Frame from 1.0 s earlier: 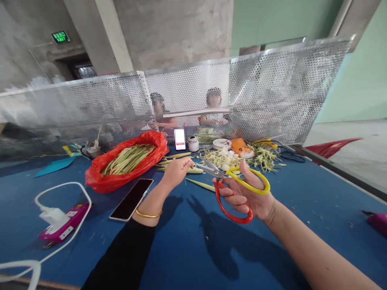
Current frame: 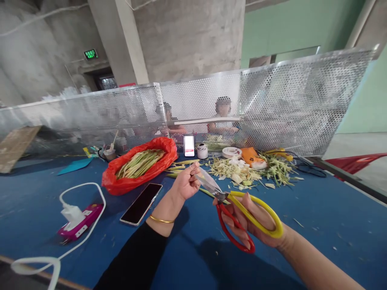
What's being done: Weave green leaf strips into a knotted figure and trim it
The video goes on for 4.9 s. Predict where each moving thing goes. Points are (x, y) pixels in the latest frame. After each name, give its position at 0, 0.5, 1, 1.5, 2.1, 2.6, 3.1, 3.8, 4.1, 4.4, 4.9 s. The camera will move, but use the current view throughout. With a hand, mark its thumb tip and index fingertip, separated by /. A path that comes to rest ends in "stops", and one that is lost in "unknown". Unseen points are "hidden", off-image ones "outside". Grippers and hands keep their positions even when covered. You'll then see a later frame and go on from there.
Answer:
scissors with red and yellow handles: hidden (235, 207) (233, 205) (232, 206) (236, 204) (235, 202) (238, 201) (246, 202) (244, 205) (244, 205) hidden
left hand: (199, 163)/(193, 169) (203, 166)/(198, 171) (205, 166)/(201, 170) (203, 165)/(202, 170) (207, 168)/(205, 171) (208, 168)/(207, 177) (207, 173)/(209, 180) (198, 166)/(190, 174) (203, 170)/(194, 174) (204, 170)/(197, 175) (210, 170)/(202, 176)
right hand: (242, 193)/(217, 203) (240, 191)/(218, 200) (236, 192)/(218, 197) (237, 190)/(218, 198) (243, 184)/(219, 195) (240, 185)/(220, 192) (239, 185)/(220, 192) (246, 184)/(221, 196) (246, 184)/(220, 200) (245, 184)/(220, 199) (245, 186)/(218, 196)

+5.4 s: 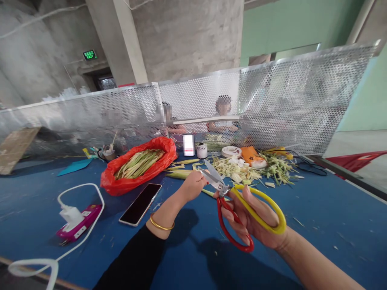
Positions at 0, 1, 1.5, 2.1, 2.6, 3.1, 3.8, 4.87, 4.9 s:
scissors with red and yellow handles: (240, 205) (275, 203) (280, 211) stops
long pale green leaf: (209, 193) (209, 193) (217, 202) (201, 197) (238, 176) (268, 158) (238, 190) (194, 212) (191, 212)
thin white thread: hidden (156, 193) (169, 188) stops
left hand: (208, 179)/(205, 184) (172, 175)/(170, 174) (179, 174)/(181, 172) (213, 195)/(212, 187) (188, 187)/(184, 190) (236, 175)/(237, 167) (230, 205)/(229, 207) (238, 208)/(224, 207) (237, 208)/(224, 207)
right hand: (240, 186)/(218, 193) (276, 201)/(275, 199) (238, 206)/(238, 209) (234, 201)/(239, 209) (264, 177)/(267, 180) (264, 170)/(263, 174) (232, 190)/(235, 200) (223, 211)/(229, 212) (223, 211)/(229, 212)

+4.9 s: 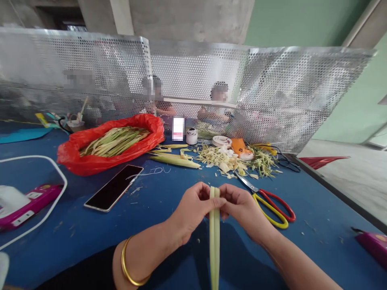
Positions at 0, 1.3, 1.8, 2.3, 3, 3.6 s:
long pale green leaf: (215, 234) (208, 237) (208, 236) (225, 231) (220, 230) (228, 231)
left hand: (227, 198)/(212, 197) (214, 194)/(215, 185) (210, 196)/(213, 190) (211, 195)/(220, 188) (212, 203)/(210, 189) (216, 201)/(219, 199)
right hand: (211, 201)/(217, 202) (216, 200)/(216, 194) (217, 201)/(220, 196) (224, 192)/(223, 192) (222, 191)/(223, 192) (226, 187)/(226, 186)

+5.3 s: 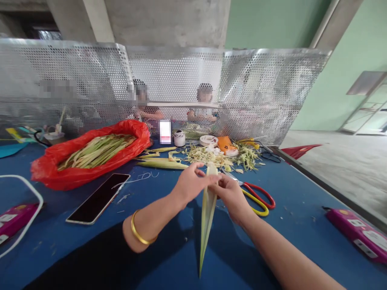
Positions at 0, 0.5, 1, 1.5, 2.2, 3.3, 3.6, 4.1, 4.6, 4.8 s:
long pale green leaf: (207, 211) (195, 224) (184, 231) (185, 231) (184, 236) (193, 238) (196, 239) stops
left hand: (218, 175)/(207, 165) (199, 198)/(199, 193) (192, 194)/(191, 198) (196, 194)/(192, 197) (200, 195)/(196, 196) (197, 191)/(197, 198) (199, 194)/(200, 199) (200, 194)/(201, 200) (200, 192)/(200, 199) (198, 191)/(198, 196)
right hand: (206, 185)/(209, 185) (199, 191)/(202, 196) (192, 213)/(194, 206) (198, 192)/(202, 194) (200, 200)/(200, 198) (199, 194)/(200, 196) (199, 194)/(202, 198) (200, 197)/(203, 198) (198, 196)/(203, 201) (197, 199)/(202, 199)

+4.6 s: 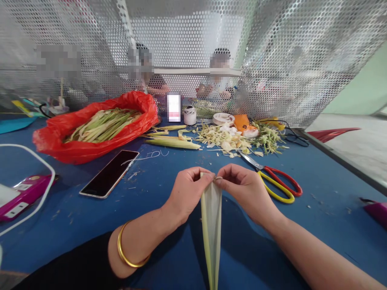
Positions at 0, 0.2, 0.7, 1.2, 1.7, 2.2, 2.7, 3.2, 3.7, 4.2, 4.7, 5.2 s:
long pale green leaf: (212, 223) (210, 223) (210, 223) (217, 218) (220, 216) (216, 215) (215, 218) (211, 221) (216, 219) stops
right hand: (215, 178)/(219, 183) (213, 181)/(218, 181) (213, 183)/(219, 186) (216, 179)/(220, 183) (217, 175)/(220, 179) (215, 179)/(219, 182) (218, 172)/(223, 173) (218, 175)/(221, 178) (213, 181)/(222, 187) (212, 183)/(219, 188) (212, 179)/(219, 184) (209, 186)/(218, 186)

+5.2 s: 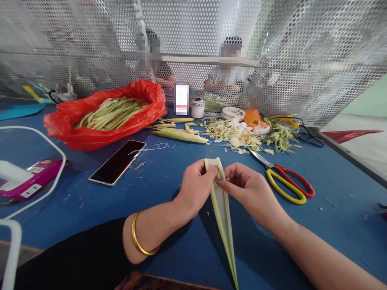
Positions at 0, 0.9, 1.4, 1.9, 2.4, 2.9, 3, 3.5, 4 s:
long pale green leaf: (223, 212) (221, 211) (218, 208) (232, 206) (236, 206) (238, 199) (234, 198) (220, 204) (215, 201)
left hand: (218, 167)/(219, 173) (214, 165)/(215, 170) (212, 160)/(210, 169) (210, 166)/(202, 147) (212, 161)/(215, 170) (227, 165)/(224, 163) (228, 166)/(225, 164) (223, 162)/(225, 166) (217, 158)/(220, 160)
right hand: (218, 180)/(226, 181) (218, 185)/(224, 186) (217, 189)/(219, 186) (222, 183)/(223, 183) (222, 182)/(225, 184) (222, 174)/(225, 178) (221, 174)/(225, 178) (217, 191)/(218, 188) (217, 202)/(215, 198)

